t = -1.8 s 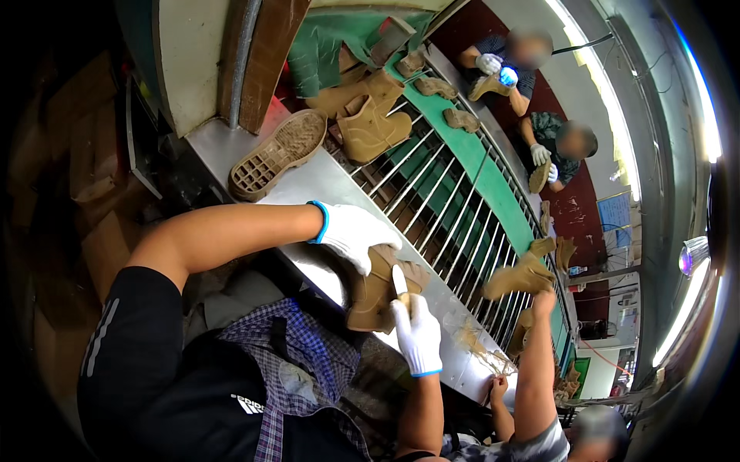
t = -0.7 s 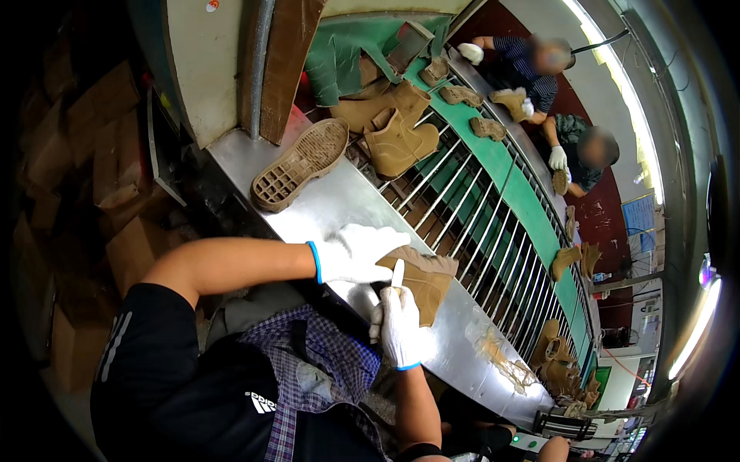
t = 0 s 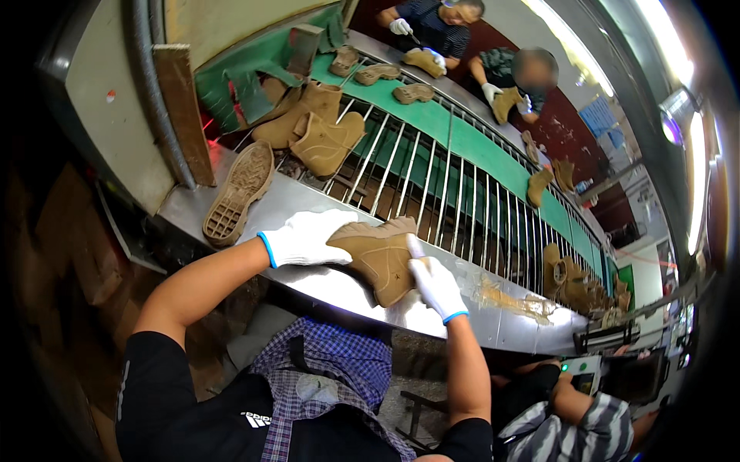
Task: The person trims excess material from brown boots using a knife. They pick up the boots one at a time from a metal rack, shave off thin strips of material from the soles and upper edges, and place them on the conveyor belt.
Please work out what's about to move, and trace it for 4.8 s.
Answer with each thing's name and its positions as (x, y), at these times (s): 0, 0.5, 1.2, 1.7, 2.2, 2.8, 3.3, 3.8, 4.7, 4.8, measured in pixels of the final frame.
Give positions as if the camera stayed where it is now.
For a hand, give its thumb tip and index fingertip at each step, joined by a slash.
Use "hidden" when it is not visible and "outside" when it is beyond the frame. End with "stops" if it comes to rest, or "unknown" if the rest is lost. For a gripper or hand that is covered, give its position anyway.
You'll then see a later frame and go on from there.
brown suede boot with chunky sole: (379, 256) (375, 278) (370, 288) (353, 286) (361, 289) (367, 286) (352, 268) (313, 333) (426, 253) (447, 241)
wooden-handled knife: (420, 258) (425, 281) (421, 288) (397, 272) (396, 283) (422, 294) (442, 302) stops
left hand: (346, 260)/(351, 216) (399, 275)/(405, 224) (388, 280)/(403, 241) (386, 266)/(403, 233) (387, 284)/(404, 250) (377, 280)/(403, 246) (306, 251)/(303, 220) (353, 264)/(350, 260) (313, 249)/(312, 224) (316, 249)/(314, 225)
right hand: (414, 262)/(417, 273) (418, 284)/(427, 275) (413, 291)/(420, 295) (383, 281)/(393, 288) (392, 291)/(390, 293) (411, 294)/(424, 298) (396, 245)/(404, 239) (337, 366)/(344, 360) (462, 267)/(438, 253) (476, 261)/(456, 249)

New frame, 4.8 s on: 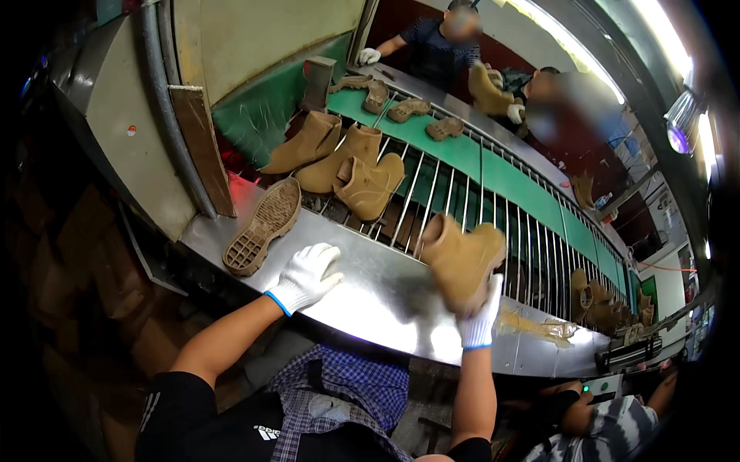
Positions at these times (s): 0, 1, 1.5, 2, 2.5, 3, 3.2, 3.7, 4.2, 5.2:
brown suede boot with chunky sole: (465, 263) (489, 233) stops
brown suede boot upper with zipper: (370, 186) (390, 241) (386, 313) (383, 355) (374, 360) (392, 369) (409, 385) (392, 405) (380, 400) (396, 378)
brown rubber sole: (262, 226) (262, 226) (262, 226) (262, 226) (262, 226) (311, 291) (371, 334) (390, 356) (372, 354) (419, 308)
left hand: (336, 277)/(334, 254) (412, 228)/(392, 226) (398, 391)/(383, 375) (377, 435)/(368, 419) (299, 194)/(295, 175) (334, 245)/(337, 242) (373, 296)/(384, 282) (388, 368)/(406, 335) (371, 386)/(388, 337) (411, 353)/(434, 302)
right hand: (494, 281)/(474, 270) (401, 309)/(405, 303) (398, 288)/(409, 272) (404, 349)/(423, 336) (396, 363)/(375, 356) (416, 357)/(387, 348) (437, 369)/(406, 355) (421, 385)/(381, 374) (397, 377)/(367, 365) (435, 357)/(397, 330)

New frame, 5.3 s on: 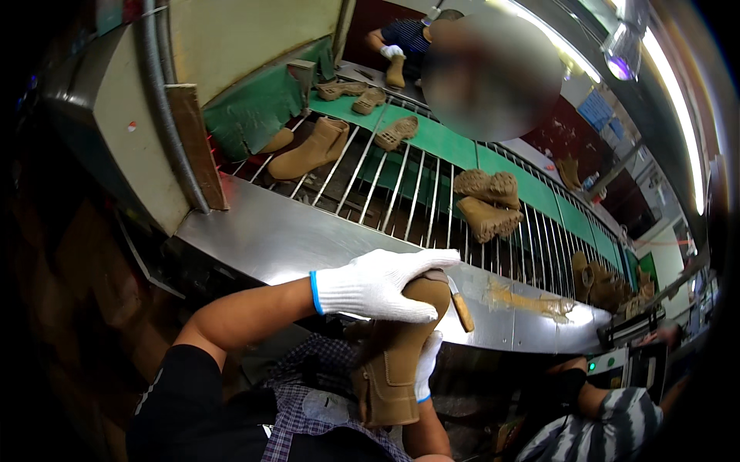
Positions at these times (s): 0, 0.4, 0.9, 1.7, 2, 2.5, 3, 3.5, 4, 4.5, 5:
wooden-handled knife: (460, 305) (460, 305) (460, 305) (460, 305) (460, 305) (460, 305) (460, 305) (460, 305) (460, 305) (460, 305) (441, 290)
brown suede boot upper with zipper: (397, 352) (354, 368) (356, 383) (360, 384) (356, 385) (349, 354) (320, 352) (326, 349) (324, 351) stops
brown rubber sole: (430, 276) (389, 296) (338, 318) (350, 324) (343, 321) (331, 310) (367, 323) (375, 329) (378, 330) (379, 330) (375, 342)
left hand: (425, 318)/(447, 267) (379, 323)/(396, 285) (350, 335)/(360, 308) (366, 346)/(393, 318) (360, 347)/(393, 310) (349, 353)/(354, 268) (342, 322)/(360, 283) (355, 323)/(365, 284) (353, 317)/(367, 284) (374, 312)/(373, 300) (376, 300)/(369, 299)
right hand: (439, 334)/(401, 310) (402, 315)/(400, 296) (383, 347)/(390, 305) (399, 344)/(408, 311) (397, 346)/(408, 310) (400, 305)/(374, 295) (367, 354)/(378, 315) (370, 295)/(376, 290) (367, 337)/(380, 318) (372, 332)/(386, 307) (430, 307)/(443, 292)

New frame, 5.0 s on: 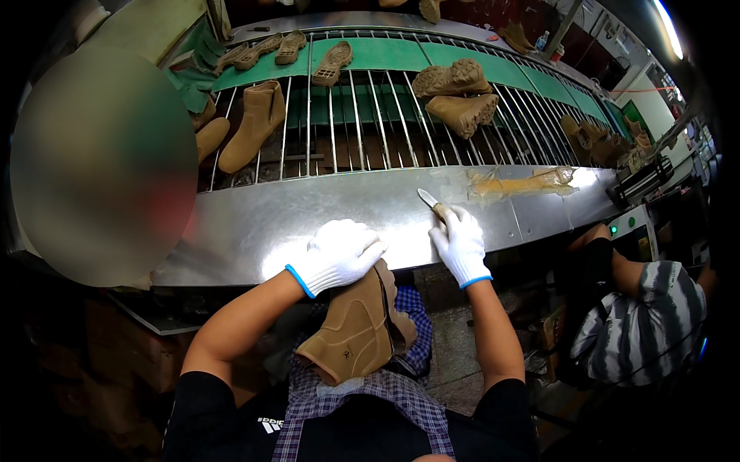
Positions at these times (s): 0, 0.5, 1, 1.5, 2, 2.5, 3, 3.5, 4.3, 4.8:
wooden-handled knife: (439, 209) (415, 286) (392, 307) (390, 309) (400, 292) (417, 230) stops
brown suede boot upper with zipper: (353, 329) (345, 330) (351, 332) (350, 332) (347, 326) (338, 327) (328, 318) (313, 301) (300, 248) (284, 258)
brown rubber sole: (394, 306) (387, 305) (388, 293) (388, 292) (384, 295) (363, 277) (344, 261) (346, 246) (357, 221) (362, 224)
left hand: (379, 251)/(371, 251) (374, 251)/(364, 251) (388, 252)/(370, 254) (388, 250)/(369, 256) (366, 242)/(361, 248) (349, 241)/(349, 243) (298, 216)/(322, 220) (279, 218)/(307, 212) (301, 293)/(290, 212) (289, 306)/(279, 223)
right hand: (436, 229)/(443, 209) (422, 295)/(412, 293) (389, 321)/(380, 334) (385, 325)/(378, 337) (403, 293)/(400, 300) (365, 288)/(366, 253) (337, 311)/(342, 262) (320, 290)/(353, 195) (358, 275)/(336, 178) (419, 201)/(385, 175)

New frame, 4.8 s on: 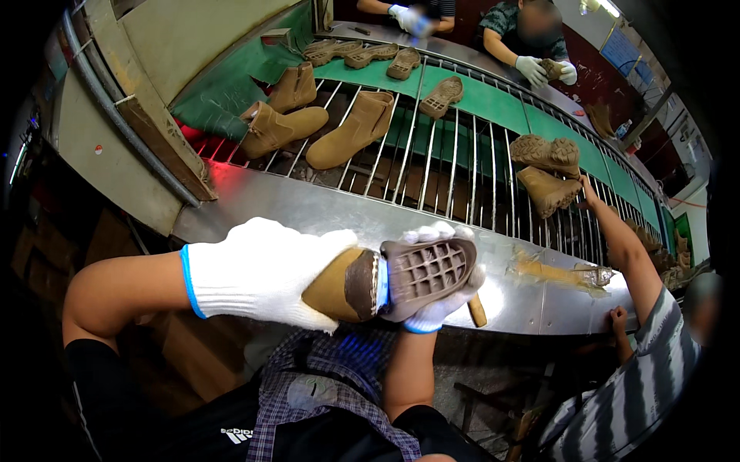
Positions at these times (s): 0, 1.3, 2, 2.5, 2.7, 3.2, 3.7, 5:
wooden-handled knife: (476, 308) hidden (444, 235) (339, 253) (328, 255) (310, 261) (338, 249) (315, 248)
brown suede boot upper with zipper: (343, 285) (435, 337) (330, 262) (321, 263) (315, 264) (318, 254) (321, 256) (312, 249)
brown rubber sole: (425, 277) hidden (335, 229) (332, 226) (328, 227) (330, 220) (342, 217) (334, 210)
left hand: (330, 332)/(350, 248) (399, 346)/(406, 293) (298, 271)/(281, 264) (316, 273)/(299, 210) (316, 269)/(295, 214) (308, 260)/(286, 214) (307, 257)/(314, 213) (298, 252)/(303, 213)
right hand: (486, 276)/(464, 238) (449, 340)/(454, 312) (443, 253)/(448, 238) (336, 267)/(352, 259) (317, 267)/(335, 265) (315, 273)/(333, 263) (333, 260)/(353, 256) (311, 262)/(333, 267)

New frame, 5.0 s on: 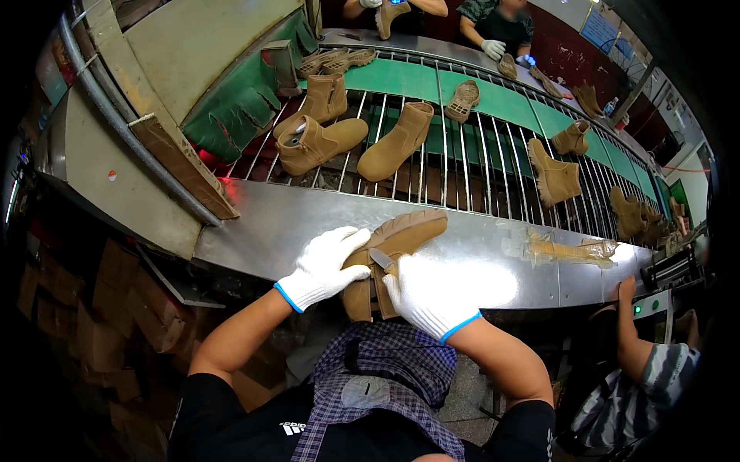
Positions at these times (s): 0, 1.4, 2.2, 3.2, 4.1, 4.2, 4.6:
wooden-handled knife: (391, 267) (428, 261) (459, 245) (413, 262) (406, 270) (407, 261) (399, 253)
brown rubber sole: (397, 226) (411, 226) (332, 241) (377, 229) stops
left hand: (365, 273)/(365, 234) (399, 263)/(398, 214) (427, 257)/(441, 205) (352, 241)/(356, 212) (362, 228)/(367, 217) stops
right hand: (390, 280)/(410, 281) (422, 273)/(433, 266) (451, 254)/(464, 245) (409, 277)/(418, 258) (402, 283)/(408, 281) (403, 275)/(412, 263) (394, 262)/(407, 258)

